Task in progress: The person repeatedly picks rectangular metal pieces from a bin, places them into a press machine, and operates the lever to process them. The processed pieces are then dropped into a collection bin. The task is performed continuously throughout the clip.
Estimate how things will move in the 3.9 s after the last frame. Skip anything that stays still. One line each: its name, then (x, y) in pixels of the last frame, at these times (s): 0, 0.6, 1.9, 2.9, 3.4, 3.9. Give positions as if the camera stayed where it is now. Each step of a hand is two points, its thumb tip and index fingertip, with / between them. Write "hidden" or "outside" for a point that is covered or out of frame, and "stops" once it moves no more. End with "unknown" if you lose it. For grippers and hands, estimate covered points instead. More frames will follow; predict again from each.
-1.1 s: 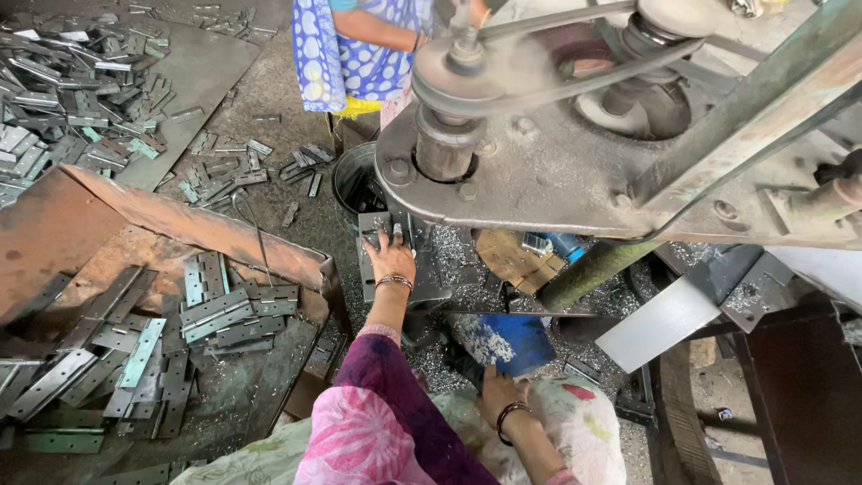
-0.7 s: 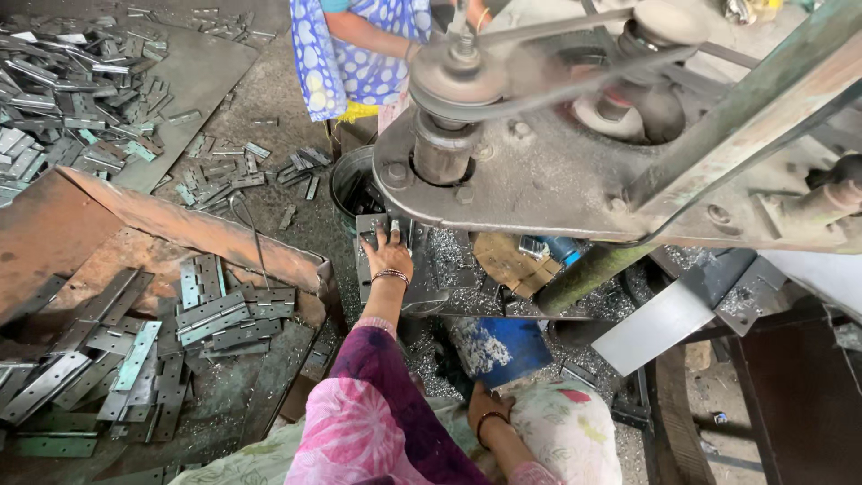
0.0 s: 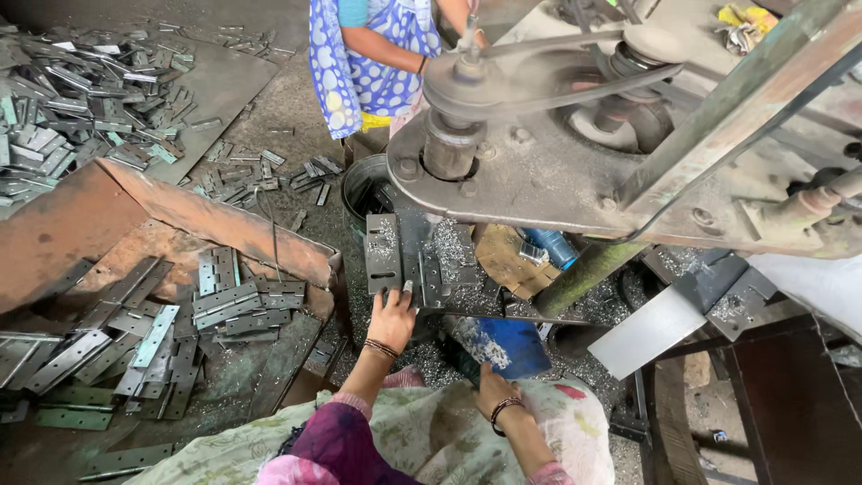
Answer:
dark steel hinge: (422, 272) (452, 275) (416, 250) (418, 240) (414, 230) (416, 221)
left hand: (411, 315)/(409, 309) (416, 272)/(420, 264) (414, 293)/(409, 292) (420, 285)/(414, 281) (421, 270)/(415, 268) (418, 267)/(411, 270)
right hand: (475, 391)/(487, 372) (472, 290)/(475, 281) (477, 394)/(480, 368) (474, 392)/(481, 376) (482, 390)/(490, 374) (479, 387)/(490, 372)

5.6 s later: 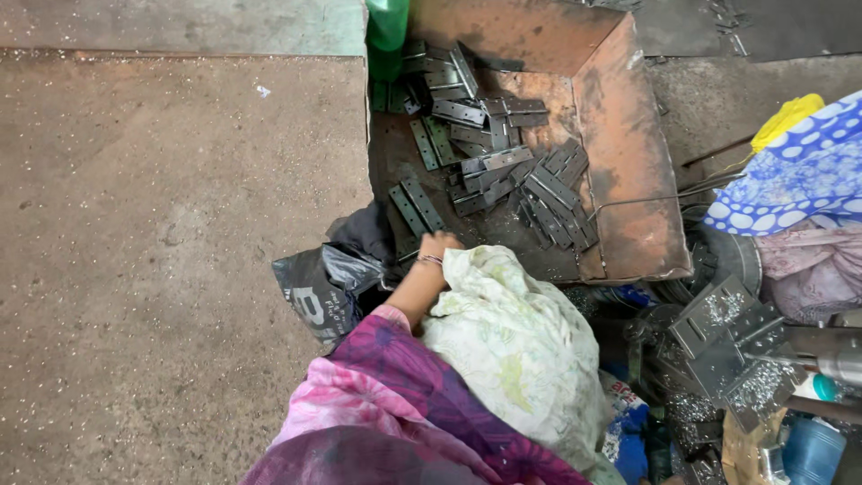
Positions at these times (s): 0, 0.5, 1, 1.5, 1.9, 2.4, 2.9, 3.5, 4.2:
steel hinge with holes: (416, 207) (416, 207) (416, 207) (416, 207) (420, 208) (400, 208) (486, 192) (712, 399) (766, 391)
steel hinge with holes: (411, 251) (437, 245) (453, 242) (471, 239) (545, 274) stops
dark press lever handle: hidden hidden (661, 457) (648, 454) (645, 458) (630, 458) (608, 451) (612, 452) (617, 452)
left hand: (460, 259)/(455, 254) (432, 243)/(426, 230) (452, 245)/(444, 236) (462, 242)/(462, 228) (455, 222)/(459, 216) (425, 222)/(428, 222) (446, 176)/(467, 174) (659, 335)/(666, 317) (645, 381)/(642, 379)

